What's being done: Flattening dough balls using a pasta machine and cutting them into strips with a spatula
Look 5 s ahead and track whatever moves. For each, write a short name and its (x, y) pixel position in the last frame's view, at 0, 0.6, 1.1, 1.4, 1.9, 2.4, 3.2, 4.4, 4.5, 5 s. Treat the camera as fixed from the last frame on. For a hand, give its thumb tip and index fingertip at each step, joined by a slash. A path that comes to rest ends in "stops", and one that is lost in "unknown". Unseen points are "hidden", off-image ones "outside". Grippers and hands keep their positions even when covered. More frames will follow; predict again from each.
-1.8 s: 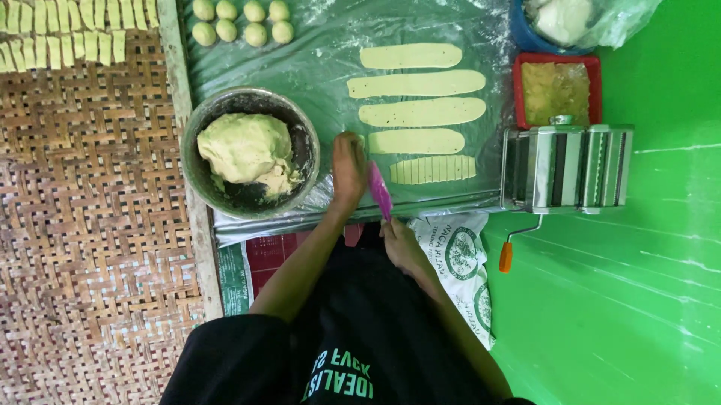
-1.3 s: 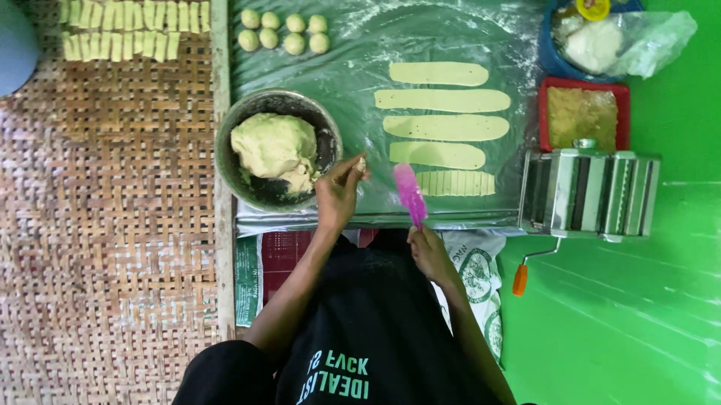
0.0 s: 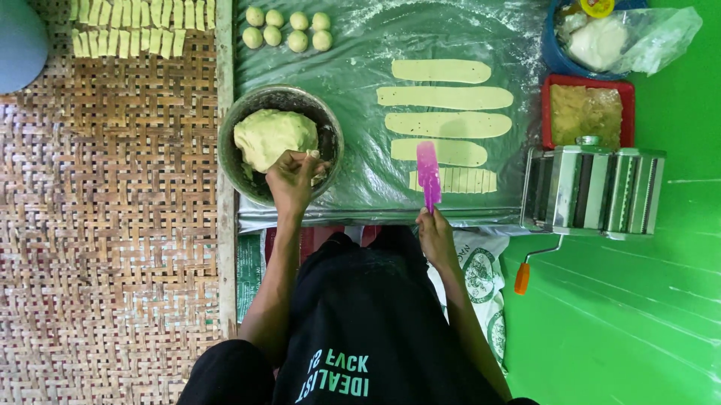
pink plastic spatula: (429, 181) (450, 189) (503, 176) (499, 175) (500, 178) (496, 196) (530, 217) (406, 170) (404, 174) (398, 178)
small dough scrap: hidden hidden hidden hidden hidden (488, 164) (494, 160) (323, 174) (327, 174) (331, 174)
left hand: (315, 153)/(315, 155) (330, 173)/(323, 173) (336, 171)/(344, 158) (444, 180)/(455, 170) (485, 171)/(493, 158) (483, 166)/(487, 159) (493, 153)/(502, 151) (323, 177)/(325, 167) (325, 176)/(324, 163) (331, 176)/(327, 173)
right hand: (421, 214)/(416, 227) (440, 220)/(430, 227) (489, 199)/(488, 204) (486, 203)/(486, 203) (497, 205)/(493, 205) (492, 224)/(490, 226) (516, 244)/(499, 246) (399, 200)/(400, 203) (397, 203)/(398, 205) (397, 207)/(394, 209)

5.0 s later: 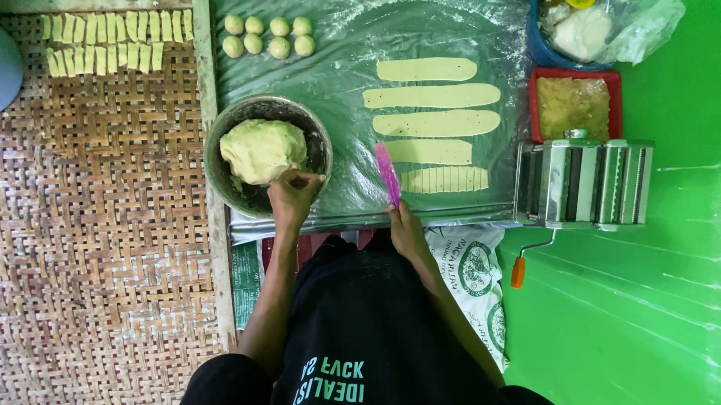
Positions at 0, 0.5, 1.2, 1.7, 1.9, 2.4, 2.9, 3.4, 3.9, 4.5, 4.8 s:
pink plastic spatula: (389, 178) (391, 179) (398, 174) (395, 167) (394, 167) (397, 166) (397, 174) (400, 196) (407, 168) (403, 164) (403, 164)
small dough scrap: (321, 178) (306, 171) hidden hidden hidden hidden hidden hidden hidden hidden hidden
left hand: (321, 179)/(316, 177) (305, 175)/(304, 160) (311, 180)/(315, 176) (345, 178)/(351, 169) (379, 178)/(386, 169) (386, 153)/(387, 141) (388, 154)/(387, 142) (386, 155)/(387, 143) (392, 153)/(384, 140) stops
right hand: (389, 208)/(386, 209) (388, 209)/(387, 213) (389, 200)/(390, 205) (387, 196)/(389, 198) (390, 199)/(392, 195) (389, 199)/(390, 199) (388, 205)/(390, 209) (397, 227)/(396, 231) (398, 199)/(400, 208) stops

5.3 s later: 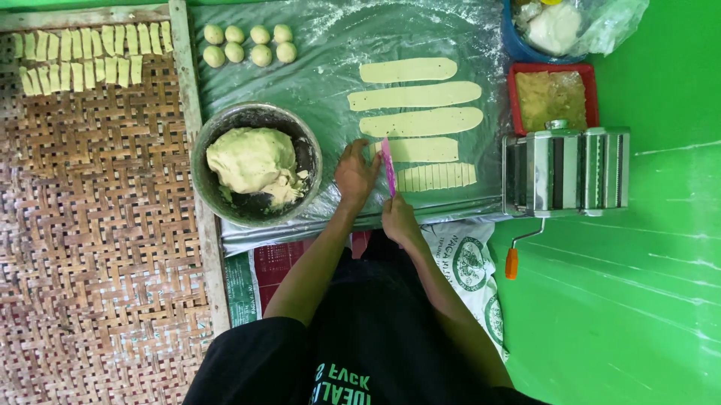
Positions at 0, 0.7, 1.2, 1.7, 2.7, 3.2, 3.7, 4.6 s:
pink plastic spatula: (389, 170) (390, 190) (397, 193) (401, 166) (396, 160) (398, 166) (399, 176) (413, 168)
left hand: (380, 156)/(368, 144) (370, 156)/(369, 145) (368, 158)/(369, 145) (383, 158)/(378, 144) (385, 158)/(384, 146) (376, 156)/(376, 145) (374, 157)/(376, 145) (390, 168)/(396, 152)
right hand: (381, 204)/(386, 204) (387, 222)/(389, 227) (393, 225)/(391, 227) (397, 200)/(399, 199) (393, 197)/(397, 199) (393, 198)/(398, 200) (396, 209)/(400, 211) (408, 202)/(409, 204)

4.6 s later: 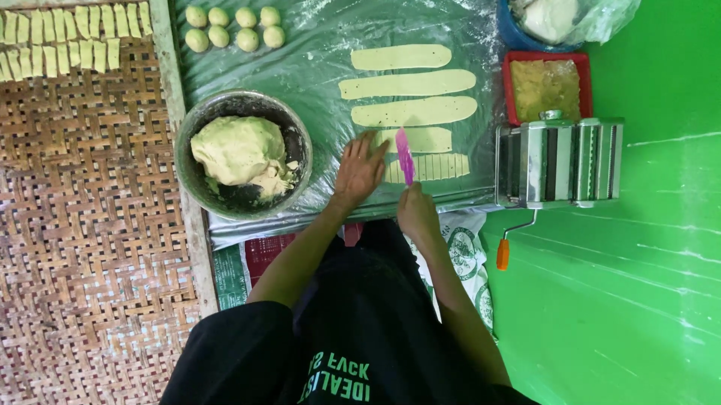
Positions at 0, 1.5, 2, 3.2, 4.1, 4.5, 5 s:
pink plastic spatula: (406, 160) (398, 156) (399, 172) (403, 154) (405, 161) (406, 165) (409, 175)
left hand: (382, 160)/(388, 144) (389, 162)/(388, 137) (388, 162)/(387, 138) (395, 169)/(393, 136) stops
right hand: (401, 195)/(402, 197) (394, 189)/(398, 193) (396, 208)/(400, 209) (405, 182)/(406, 189) (403, 191)/(406, 199) (406, 193)/(410, 199) (413, 205)/(415, 210)

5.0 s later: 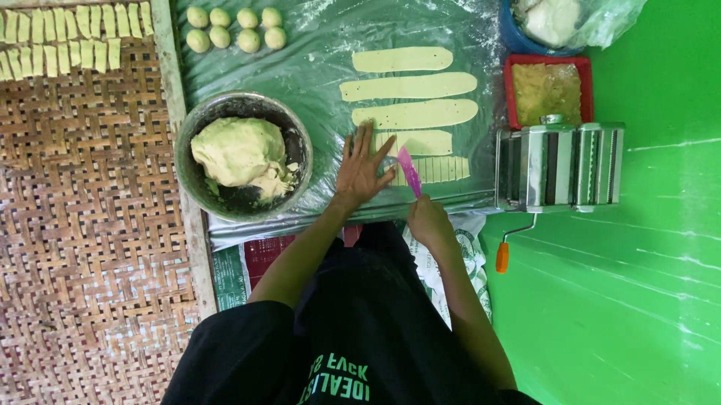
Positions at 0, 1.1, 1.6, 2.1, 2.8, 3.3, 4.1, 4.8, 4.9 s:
pink plastic spatula: (410, 174) (414, 149) (410, 151) (411, 156) (413, 169) (413, 175) (421, 168) (417, 153) (416, 152)
right hand: (413, 205)/(416, 210) (414, 176)/(414, 186) (411, 176)/(410, 189) (411, 183)/(414, 194) (414, 195)/(415, 204) (414, 202)/(418, 211) (421, 197)/(422, 206) (417, 181)/(417, 189) (416, 179)/(416, 190)

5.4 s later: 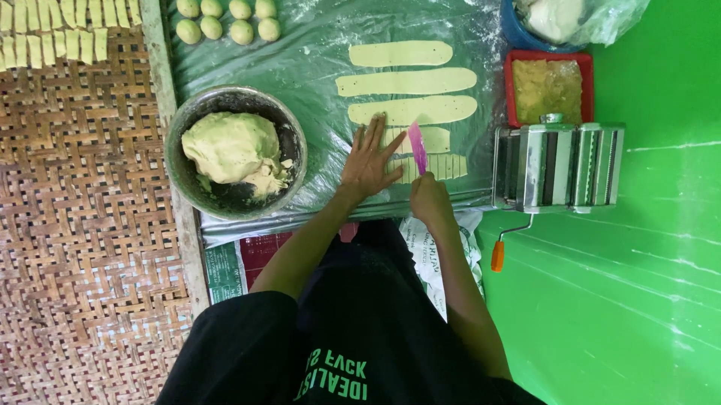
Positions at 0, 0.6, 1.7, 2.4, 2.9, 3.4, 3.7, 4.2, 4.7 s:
pink plastic spatula: (418, 152) (416, 149) (419, 169) (419, 156) (417, 145) (426, 145) (425, 147) (425, 147) (425, 154)
right hand: (418, 179)/(418, 190) (415, 176)/(415, 187) (421, 196)/(421, 205) (418, 183)/(420, 193) (419, 171)/(418, 181) (422, 173)/(423, 185) (423, 174)/(424, 184) (425, 172)/(424, 184) (422, 180)/(423, 191)

